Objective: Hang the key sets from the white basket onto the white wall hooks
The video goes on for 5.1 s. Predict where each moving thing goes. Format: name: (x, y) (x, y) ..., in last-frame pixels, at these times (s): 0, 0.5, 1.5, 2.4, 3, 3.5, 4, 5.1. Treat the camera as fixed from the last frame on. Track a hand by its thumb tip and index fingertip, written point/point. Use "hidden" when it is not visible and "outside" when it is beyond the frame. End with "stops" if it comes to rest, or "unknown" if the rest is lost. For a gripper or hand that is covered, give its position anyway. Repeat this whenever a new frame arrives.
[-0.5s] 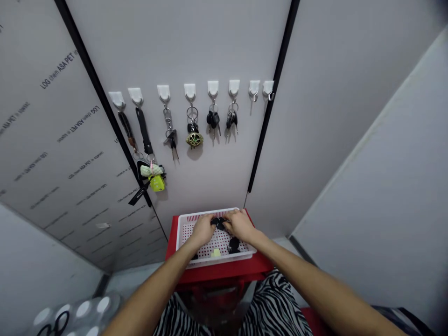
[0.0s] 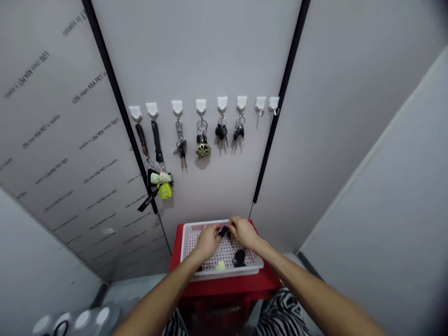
black-headed key bunch: (224, 231) (254, 159) (258, 124) (256, 132) stops
black-headed key bunch: (239, 257) (239, 257) (239, 257) (239, 257) (239, 259) (234, 217) (267, 144) (271, 129)
left hand: (218, 238)/(222, 230) (252, 177)/(249, 157) (228, 229)/(229, 215) (226, 248)/(231, 235) (233, 267)/(233, 264) (232, 211)/(232, 212) (242, 176)/(243, 171) (213, 289)/(212, 278)
right hand: (230, 227)/(229, 230) (257, 150)/(256, 155) (259, 178)/(255, 173) (262, 117)/(261, 116) (245, 261)/(238, 257) (238, 212)/(232, 210) (276, 131)/(272, 136) (217, 270)/(222, 279)

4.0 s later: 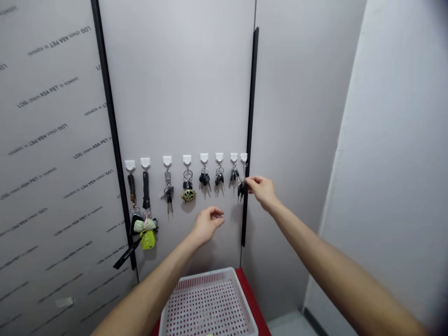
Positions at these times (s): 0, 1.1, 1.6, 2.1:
black-headed key bunch: (242, 189) (246, 173) stops
left hand: (223, 220)/(223, 215) outside unknown
right hand: (246, 180)/(245, 183) outside unknown

